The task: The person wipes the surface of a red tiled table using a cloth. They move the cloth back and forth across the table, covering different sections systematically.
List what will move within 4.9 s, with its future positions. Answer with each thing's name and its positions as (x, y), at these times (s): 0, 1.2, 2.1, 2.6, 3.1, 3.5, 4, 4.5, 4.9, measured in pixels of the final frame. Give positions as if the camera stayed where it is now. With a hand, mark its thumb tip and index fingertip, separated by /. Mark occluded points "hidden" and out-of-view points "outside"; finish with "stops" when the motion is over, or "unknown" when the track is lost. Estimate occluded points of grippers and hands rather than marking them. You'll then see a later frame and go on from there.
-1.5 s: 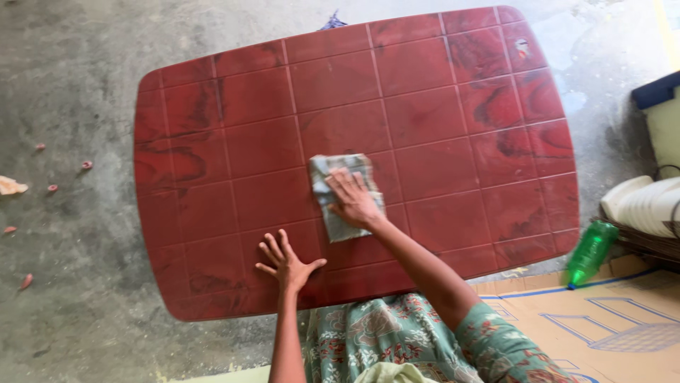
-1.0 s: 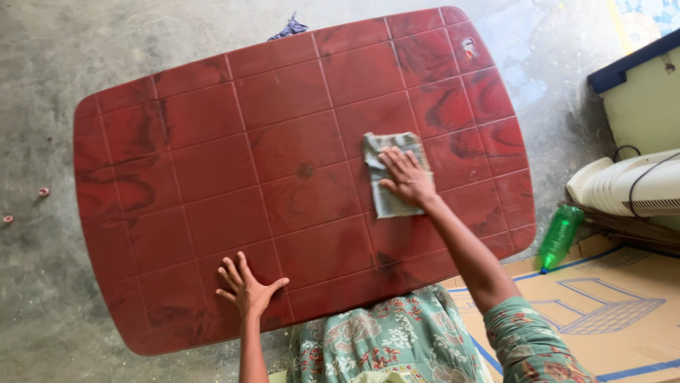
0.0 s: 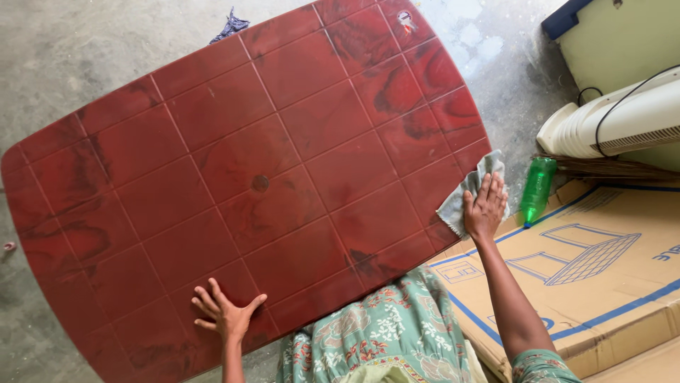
grey folded cloth: (475, 196) (299, 281) (202, 337) (120, 323) (162, 298) (250, 256) (176, 285) (116, 319) (142, 378)
left hand: (264, 297)/(208, 280) (258, 307)/(244, 290) (224, 324)/(198, 307) (130, 303)/(96, 299) (178, 276)/(146, 271) (270, 249)/(245, 230) (200, 275)/(173, 261) (128, 304)/(98, 297) (160, 369)/(132, 357)
right hand: (466, 190)/(489, 172) (279, 290)/(283, 259) (329, 301)/(344, 281) (330, 305)/(346, 285) (325, 303)/(340, 282) (322, 303)/(335, 282) (325, 302)/(339, 282) (330, 302)/(345, 283) (328, 297)/(344, 278)

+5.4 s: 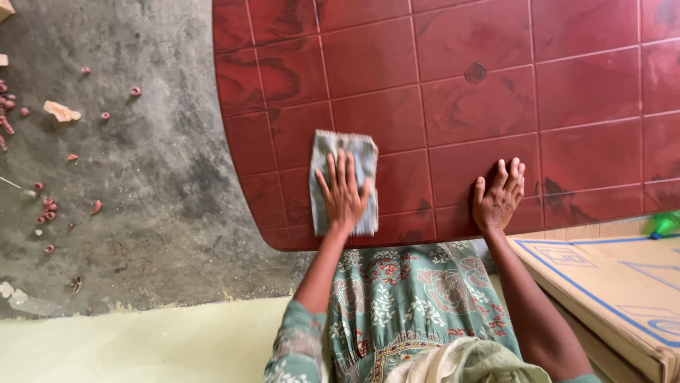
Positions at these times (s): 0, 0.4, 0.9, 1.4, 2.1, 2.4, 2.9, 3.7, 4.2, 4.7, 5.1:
grey folded cloth: (344, 183) (337, 130) (348, 206) (419, 205) (415, 126) (465, 115) (527, 126) (598, 137) (605, 78) (609, 27) (644, 66)
left hand: (367, 179)/(347, 154) (360, 124)/(338, 100) (372, 200)/(351, 178) (438, 195)/(420, 175) (434, 118)/(419, 95) (486, 104)/(467, 82) (553, 125)/(541, 96) (628, 136)/(612, 107) (630, 69)/(615, 42) (635, 18)/outside (677, 55)/(659, 30)
right hand: (481, 178)/(504, 160) (482, 180)/(505, 163) (489, 187)/(507, 169) (572, 186)/(591, 172) (580, 186)/(598, 170) (581, 182)/(598, 166) (590, 177)/(605, 160) outside outside outside outside

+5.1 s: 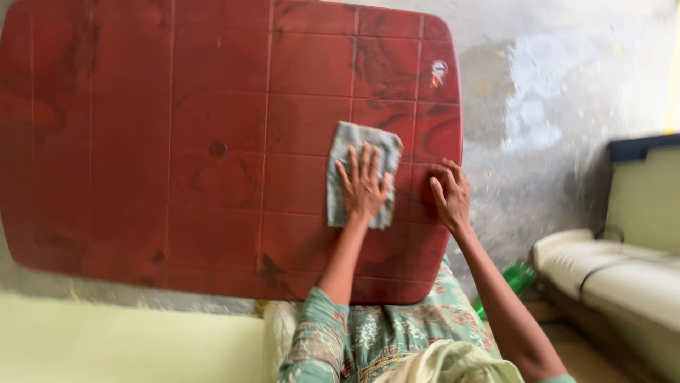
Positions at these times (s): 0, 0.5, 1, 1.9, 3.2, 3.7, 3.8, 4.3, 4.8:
grey folded cloth: (362, 176) (380, 252) (326, 282) (377, 201) (411, 28) (406, 25) (386, 21) outside (404, 13)
left hand: (388, 172)/(376, 147) (404, 248)/(385, 225) (337, 265)/(311, 260) (384, 177)/(355, 186) (370, 187)/(352, 195) (379, 114)/(362, 125) (380, 113)/(363, 125) (380, 113)/(364, 125) (374, 115)/(358, 124)
right hand: (433, 182)/(436, 173) (409, 180)/(409, 162) (396, 189)/(395, 168) (407, 171)/(402, 149) (390, 56)/(374, 22) (394, 49)/(371, 24) (372, 45)/(349, 20) (300, 28)/(275, 4) (422, 26)/(392, 22)

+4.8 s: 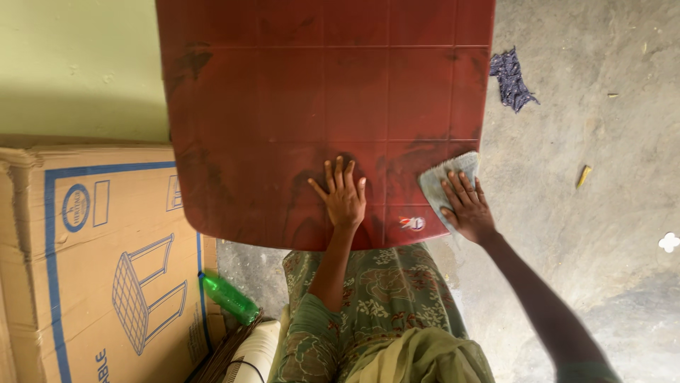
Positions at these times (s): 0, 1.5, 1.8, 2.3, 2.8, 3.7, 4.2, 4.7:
grey folded cloth: (452, 189) (233, 163) (248, 157) (367, 156) (463, 155) (435, 80) (311, 76) (225, 82)
left hand: (362, 177)/(351, 162) (213, 202)/(205, 187) (217, 204)/(204, 186) (222, 195)/(203, 186) (308, 147)/(287, 128) (319, 145)/(301, 131) (313, 148)/(299, 134) (197, 122)/(193, 111)
right hand: (443, 207)/(444, 180) (200, 169)/(196, 140) (218, 157)/(221, 125) (340, 143)/(359, 117) (441, 138)/(465, 118) (411, 64)/(424, 41) (281, 70)/(287, 42) (189, 80)/(193, 51)

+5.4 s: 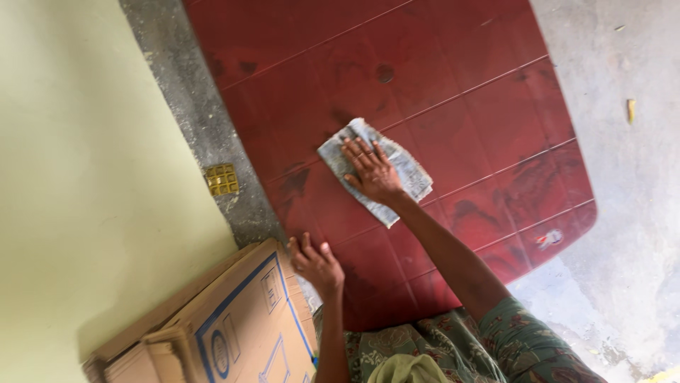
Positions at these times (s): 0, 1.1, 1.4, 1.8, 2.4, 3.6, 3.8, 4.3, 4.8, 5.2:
grey folded cloth: (375, 171) (539, 161) (516, 203) (423, 240) (350, 278) (488, 250) (428, 278) (424, 270) (357, 286) (312, 236)
left hand: (323, 245)/(305, 237) (313, 241)/(297, 235) (318, 249)/(294, 241) (298, 266)/(285, 243) (318, 289)/(300, 270) (362, 283)/(336, 270) (392, 287)/(363, 269) (441, 277)/(423, 251) (364, 307)/(374, 278) (316, 251)/(328, 221)
right hand: (344, 177)/(343, 146) (528, 148)/(545, 125) (487, 190)/(509, 167) (390, 241)/(401, 210) (323, 300)/(313, 269) (457, 255)/(468, 228) (402, 287)/(405, 255) (474, 238)/(491, 216) (433, 252)/(459, 235) (416, 260)/(440, 246)

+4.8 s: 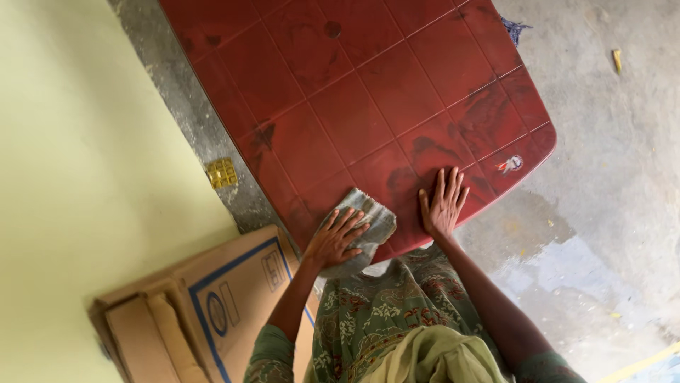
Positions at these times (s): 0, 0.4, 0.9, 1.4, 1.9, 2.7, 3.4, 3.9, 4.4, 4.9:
grey folded cloth: (354, 232) (308, 192) (307, 169) (392, 216) (329, 122) (328, 82) (394, 192) (355, 114) (265, 10) (272, 5)
left hand: (363, 251)/(369, 223) (313, 205)/(321, 177) (326, 169)/(313, 142) (401, 234)/(417, 204) (338, 134)/(349, 104) (343, 83)/(332, 53) (386, 208)/(413, 199) (355, 129)/(379, 108) (277, 21)/outside (287, 3)/outside
right hand: (422, 192)/(444, 171) (407, 201)/(428, 185) (405, 200)/(428, 186) (409, 201)/(439, 188) (394, 199)/(420, 197) (382, 200)/(410, 202) (380, 197)/(412, 198) (370, 193)/(395, 192) (336, 184)/(362, 188) (337, 181)/(362, 185)

